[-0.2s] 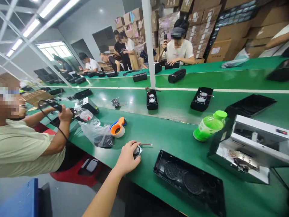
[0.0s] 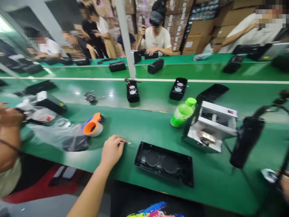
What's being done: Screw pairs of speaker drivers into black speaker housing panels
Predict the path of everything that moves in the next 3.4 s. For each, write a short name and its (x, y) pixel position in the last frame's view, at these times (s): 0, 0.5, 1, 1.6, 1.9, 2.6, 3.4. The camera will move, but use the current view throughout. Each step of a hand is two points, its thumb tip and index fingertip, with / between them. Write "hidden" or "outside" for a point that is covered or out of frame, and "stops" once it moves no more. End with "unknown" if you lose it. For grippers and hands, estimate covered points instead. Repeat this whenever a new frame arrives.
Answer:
round speaker driver with wire: (117, 144) (117, 148) (154, 154) (154, 157) (154, 155) (159, 157) hidden
round speaker driver with wire: (270, 175) (278, 180) (220, 169) (170, 160) (170, 161) (178, 165) (178, 165)
black electric screwdriver: (246, 142) (246, 142) (246, 142) (246, 142) (246, 142) (246, 142) (286, 152)
left hand: (124, 142)/(124, 143) (118, 151)/(118, 145) (149, 158)/(159, 157) (154, 161)/(159, 162) (153, 161)/(159, 160) (155, 158)/(160, 146) (171, 166)/(177, 160)

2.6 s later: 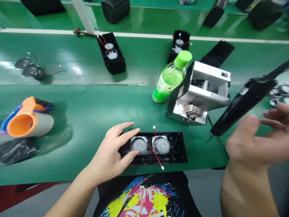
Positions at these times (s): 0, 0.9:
black electric screwdriver: (243, 105) (278, 117)
left hand: (135, 147)/(141, 132) (154, 148)/(161, 140)
right hand: (239, 120)/(282, 100) (283, 124)/(257, 104)

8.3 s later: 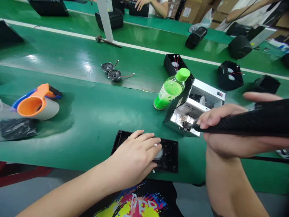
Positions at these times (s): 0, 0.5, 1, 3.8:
black electric screwdriver: hidden hidden (250, 119) (174, 131)
left hand: (157, 162)/(163, 148) (150, 167)/(153, 164) stops

